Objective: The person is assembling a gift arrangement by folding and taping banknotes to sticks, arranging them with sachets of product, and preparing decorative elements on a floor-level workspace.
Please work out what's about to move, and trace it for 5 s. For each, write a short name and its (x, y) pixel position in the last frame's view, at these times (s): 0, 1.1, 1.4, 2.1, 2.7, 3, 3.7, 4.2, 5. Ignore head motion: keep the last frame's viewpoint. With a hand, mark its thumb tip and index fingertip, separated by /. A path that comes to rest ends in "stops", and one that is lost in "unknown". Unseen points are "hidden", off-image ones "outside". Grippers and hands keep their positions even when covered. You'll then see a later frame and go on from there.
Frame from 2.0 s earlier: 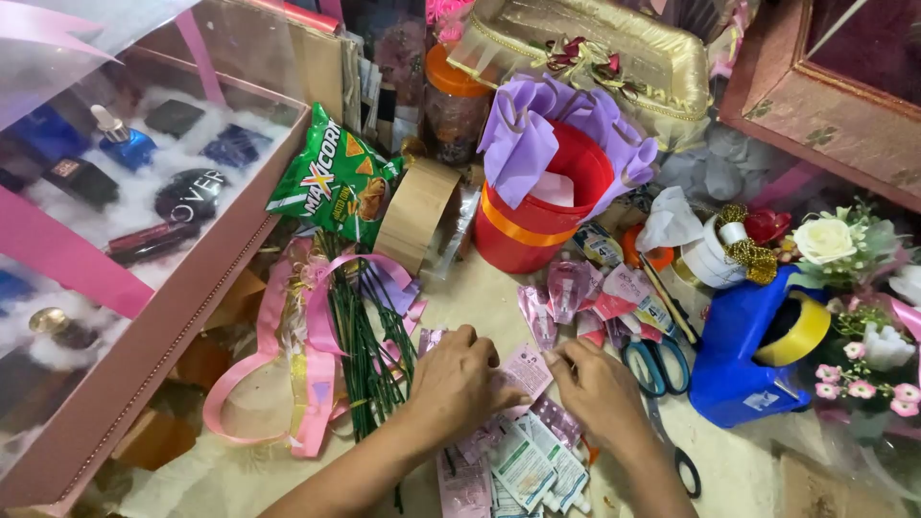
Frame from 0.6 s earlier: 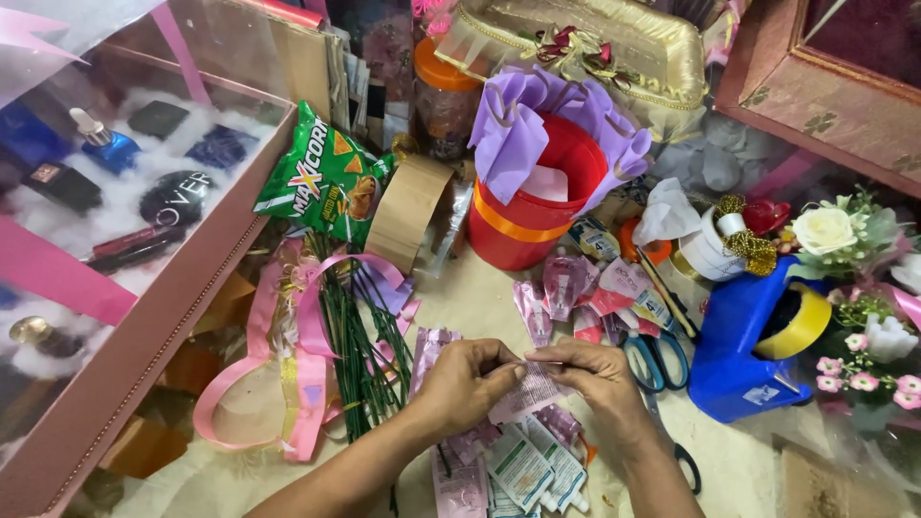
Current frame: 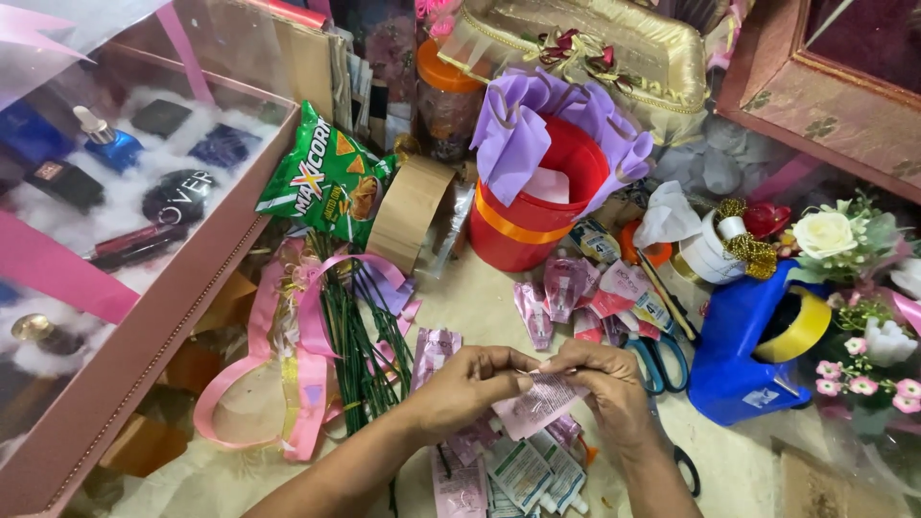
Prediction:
pink sachet with coral edge: (534, 404) (529, 399) (533, 399) (539, 412) (519, 367) (520, 373) (505, 375) stops
left hand: (533, 380)/(546, 377) (533, 373)/(528, 390) (535, 378)/(532, 389) (545, 389)/(550, 381) (511, 340)/(504, 353) (514, 348)/(518, 353) (498, 349)/(492, 363) (509, 339)/(503, 351) (506, 333)/(502, 354)
right hand: (559, 373)/(544, 369) (549, 362)/(548, 375) (550, 361)/(553, 382) (551, 366)/(556, 387) (535, 353)/(519, 351) (537, 358)/(532, 369) (528, 366)/(517, 339) (517, 364)/(519, 327) (532, 349)/(513, 366)

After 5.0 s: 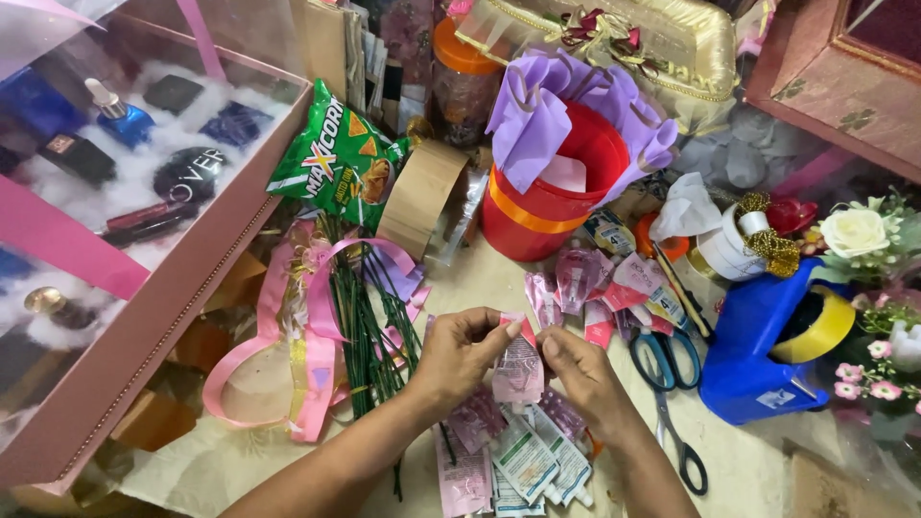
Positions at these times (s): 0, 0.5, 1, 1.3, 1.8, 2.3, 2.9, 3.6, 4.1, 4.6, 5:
pink sachet with coral edge: (518, 364) (510, 369) (507, 366) (502, 364) (506, 367) (513, 373) (515, 371) (526, 377) (528, 385) (541, 384) (541, 386)
left hand: (518, 324)/(513, 345) (521, 331)/(522, 343) (517, 325)/(513, 341) (513, 324)/(506, 346) (520, 327)/(516, 343) (526, 335)/(523, 345) (525, 335)/(523, 345) (529, 341)/(534, 344) (529, 350)/(524, 327) (534, 362)/(547, 336) (536, 363)/(542, 317)
right hand: (544, 341)/(523, 358) (524, 357)/(527, 375) (529, 356)/(529, 375) (523, 357)/(525, 375) (533, 351)/(529, 363) (540, 352)/(538, 372) (542, 344)/(531, 358) (543, 346)/(545, 365) (543, 346)/(540, 367) (558, 341)/(554, 359) (559, 339)/(555, 357)

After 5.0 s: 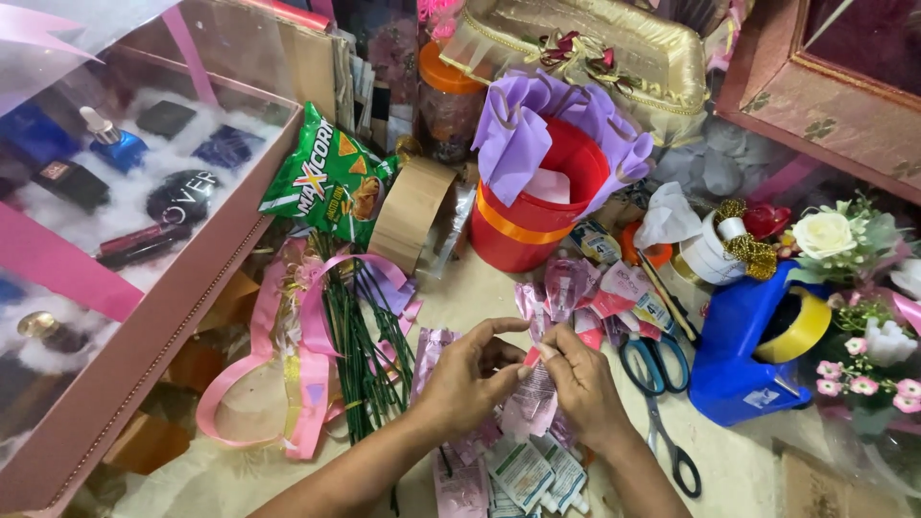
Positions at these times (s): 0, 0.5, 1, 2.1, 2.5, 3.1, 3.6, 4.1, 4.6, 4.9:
pink sachet with coral edge: (531, 394) (530, 388) (539, 402) (520, 395) (521, 395) (523, 396) (522, 395) (524, 397) (528, 382) (530, 366)
piece of clear tape: hidden hidden hidden (779, 361) (796, 381) (785, 391) (781, 387) (786, 391) (721, 403) (581, 393)
left hand: (525, 372)/(530, 327) (533, 350)/(530, 356) (545, 362)/(544, 368) (522, 360)/(522, 366) (524, 364)/(525, 370) (527, 364)/(528, 372) (525, 363)/(526, 370) (525, 366)/(526, 370) (520, 367)/(525, 371) (549, 390)/(551, 386)
right hand: (547, 348)/(545, 366) (548, 354)/(532, 358) (554, 376)/(539, 385) (781, 365)/(776, 385) (816, 380)/(804, 384) (782, 399)/(773, 412) (774, 392)/(750, 412) (775, 398)/(763, 424) (728, 399)/(714, 427) (594, 394)/(611, 438)

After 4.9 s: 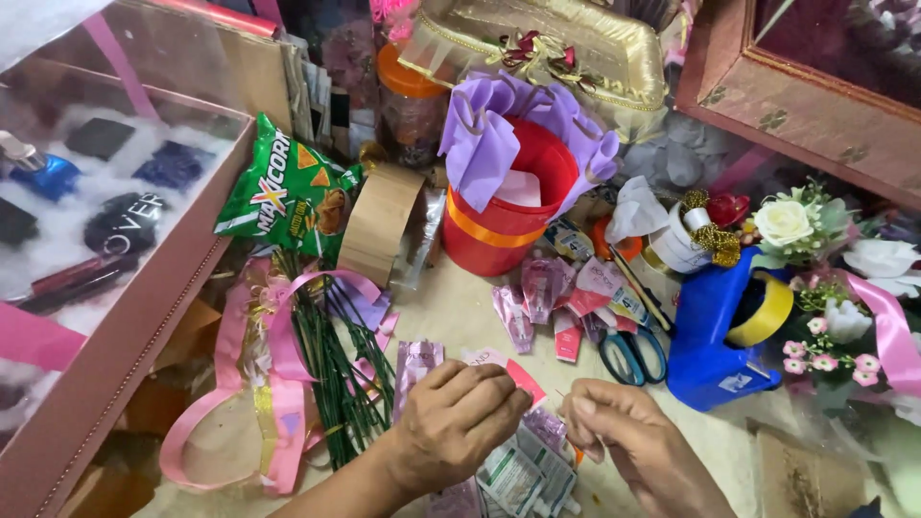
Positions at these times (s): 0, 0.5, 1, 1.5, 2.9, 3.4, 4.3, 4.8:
pink sachet with coral edge: (507, 377) (502, 379) (503, 379) (504, 383) (488, 364) (485, 360) (483, 362) (483, 382)
piece of clear tape: (560, 397) (543, 404) (540, 402) (535, 405) hidden hidden hidden hidden
left hand: (528, 401)/(529, 396) (521, 401)/(523, 400) (523, 395)/(515, 406) (517, 393)/(515, 403) (493, 355)/(492, 351) (483, 355)/(489, 346) (487, 356)/(491, 339) (488, 344)/(498, 331)
right hand: (573, 397)/(592, 440) (548, 396)/(579, 437) (541, 396)/(582, 424) (534, 398)/(579, 418) (498, 366)/(497, 372) (494, 367)/(501, 348) (489, 363)/(494, 345) (495, 360)/(498, 373)

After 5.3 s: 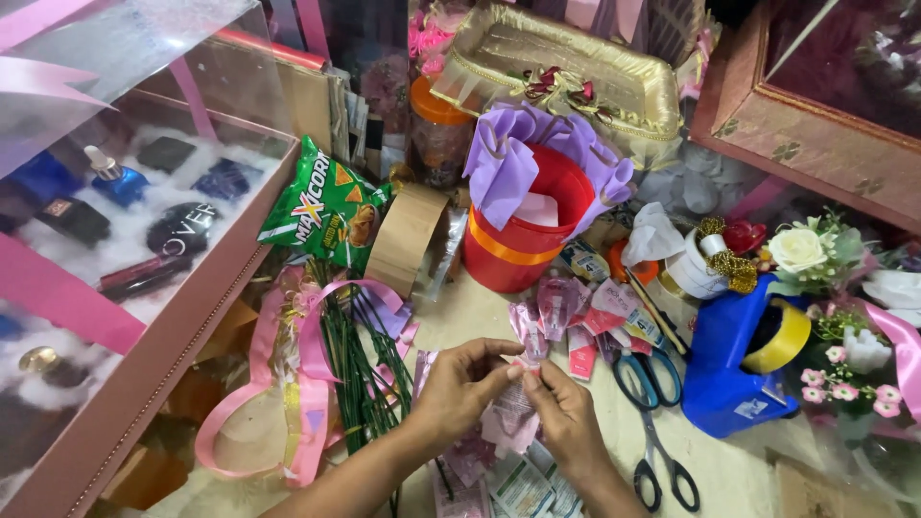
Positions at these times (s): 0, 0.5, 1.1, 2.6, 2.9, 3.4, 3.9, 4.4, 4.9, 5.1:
pink sachet with coral edge: (512, 404) (512, 415) (510, 407) (532, 405) (529, 406) (607, 286) (602, 270) stops
shiny mauve sachet with bottle picture: (426, 377) (426, 377) (426, 377) (426, 377) (426, 377) (426, 377) (426, 377) (452, 355) (413, 339) (437, 334)
metallic purple spouted sachet: (556, 443) (556, 443) (556, 443) (556, 443) (556, 443) (556, 443) (529, 422) (558, 378) (599, 379) (590, 425)
metallic purple spouted sachet: (469, 456) (469, 456) (469, 456) (469, 456) (469, 456) (469, 456) (469, 444) (479, 424) (488, 405) (487, 421)
bunch of white and green sachets: (530, 485) (530, 485) (530, 485) (530, 485) (530, 485) (530, 485) (541, 485) (563, 440) (543, 425) (543, 425)
left hand: (521, 371)/(525, 354) (523, 389)/(515, 402) (525, 373)/(517, 386) (532, 389)/(531, 405) (530, 385)/(518, 412) (500, 363)/(497, 346) (516, 514)/(537, 469) (535, 447)/(562, 385) (501, 415)/(488, 321) (484, 456)/(490, 354)
right hand: (527, 375)/(507, 371) (534, 379)/(518, 399) (520, 383)/(503, 373) (557, 370)/(551, 375) (546, 366)/(530, 379) (593, 329)/(605, 298) (554, 426)/(552, 413) (570, 382)/(566, 396) (608, 368)/(604, 382) (594, 404)/(579, 408)

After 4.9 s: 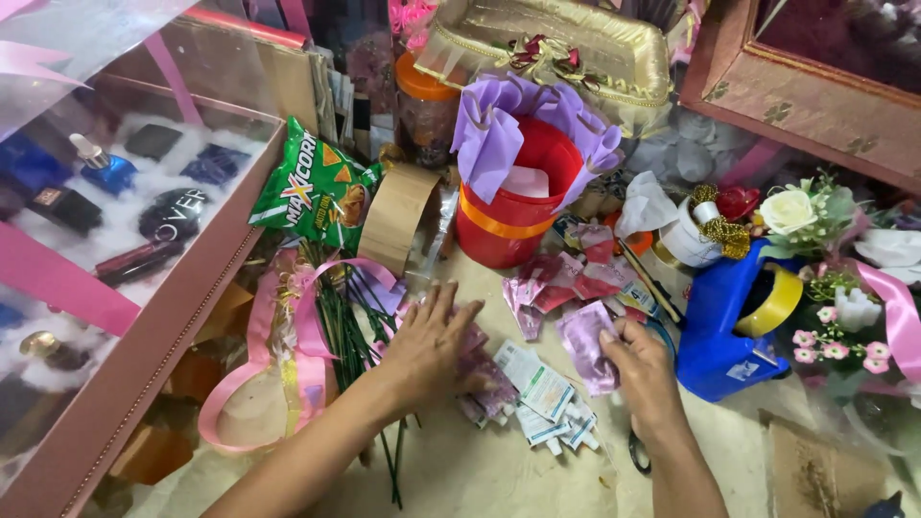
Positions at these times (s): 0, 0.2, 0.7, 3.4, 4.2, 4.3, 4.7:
shiny mauve sachet with bottle picture: (409, 317) (432, 311) (451, 318) stops
metallic purple spouted sachet: (590, 347) (584, 393) (540, 411) (466, 388) stops
metallic purple spouted sachet: (485, 378) (485, 393) hidden (524, 398) stops
bunch of white and green sachets: (541, 396) (541, 396) (561, 400) (545, 375) stops
left hand: (497, 388)/(483, 297) (482, 427)/(486, 329) (535, 435)/(547, 344) (613, 455)/(611, 433) (651, 467)/(640, 460) (653, 466)/(642, 464) (675, 488)/(646, 490)
right hand: (604, 340)/(599, 353) (590, 375)/(576, 380) (575, 393)/(565, 377) unknown

